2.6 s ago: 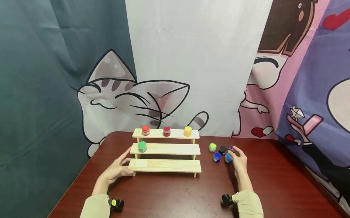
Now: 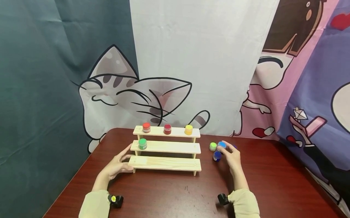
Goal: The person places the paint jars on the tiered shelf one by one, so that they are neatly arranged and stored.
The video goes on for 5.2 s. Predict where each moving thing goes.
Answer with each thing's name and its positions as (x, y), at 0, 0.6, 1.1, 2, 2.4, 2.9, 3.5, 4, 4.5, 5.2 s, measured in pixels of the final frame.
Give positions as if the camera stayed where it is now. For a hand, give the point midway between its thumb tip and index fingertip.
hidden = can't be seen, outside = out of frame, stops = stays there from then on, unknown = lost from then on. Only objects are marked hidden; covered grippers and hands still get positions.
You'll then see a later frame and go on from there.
light blue paint jar: (221, 146) (200, 143) (184, 141) (168, 143) stops
right hand: (220, 144) (198, 141) (182, 139) (165, 142) (164, 143) (168, 141) (193, 139) (217, 142) (216, 152) (216, 155)

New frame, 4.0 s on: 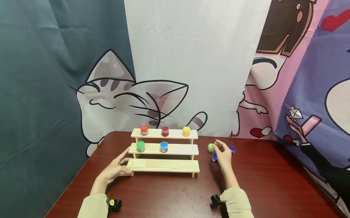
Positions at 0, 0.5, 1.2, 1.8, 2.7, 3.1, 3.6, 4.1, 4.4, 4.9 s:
dark blue paint jar: (214, 157) (215, 157) (216, 156) (214, 148) (189, 145) (188, 146) stops
right hand: (214, 143) (214, 153) (214, 155) (212, 147) (186, 145) (185, 146) (186, 147) (206, 144) (224, 140) (235, 144)

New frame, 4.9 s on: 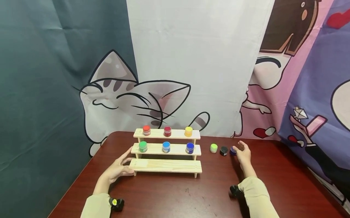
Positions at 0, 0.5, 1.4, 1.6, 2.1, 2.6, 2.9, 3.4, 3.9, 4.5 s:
purple paint jar: (233, 151) (234, 150) (237, 144) (234, 140) (221, 137) (201, 136) (185, 139) (159, 147) (147, 159) (143, 163)
right hand: (238, 145) (236, 149) (237, 142) (234, 139) (220, 136) (201, 135) (184, 138) (157, 147) (144, 158) (140, 162)

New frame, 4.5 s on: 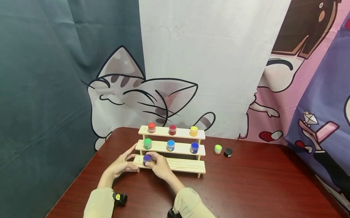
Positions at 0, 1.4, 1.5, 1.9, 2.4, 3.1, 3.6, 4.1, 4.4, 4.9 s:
black paint jar: (228, 153) (228, 153) (228, 153) (228, 153) (228, 153) (228, 152) (229, 152) (231, 151) (229, 147) (224, 143)
right hand: (144, 160) (191, 141) (200, 139) (233, 137) (234, 148) (226, 151) (229, 152) (230, 150) (228, 146) (222, 142)

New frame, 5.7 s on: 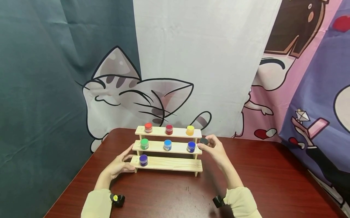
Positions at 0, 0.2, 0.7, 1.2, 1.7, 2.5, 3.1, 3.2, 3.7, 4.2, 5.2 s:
black paint jar: (203, 143) (197, 145) (183, 150) (173, 157) (169, 160) (168, 162) stops
right hand: (201, 144) (194, 146) (180, 152) (170, 157) (166, 161) (165, 162) (168, 157) (171, 156) (194, 140) (213, 140) (218, 147)

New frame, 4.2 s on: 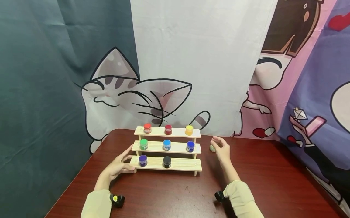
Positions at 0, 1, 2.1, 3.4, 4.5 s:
lime green paint jar: (212, 148) (213, 147) (214, 147) (213, 144) (193, 157)
right hand: (212, 139) (218, 147) (215, 148) (213, 143) (192, 158)

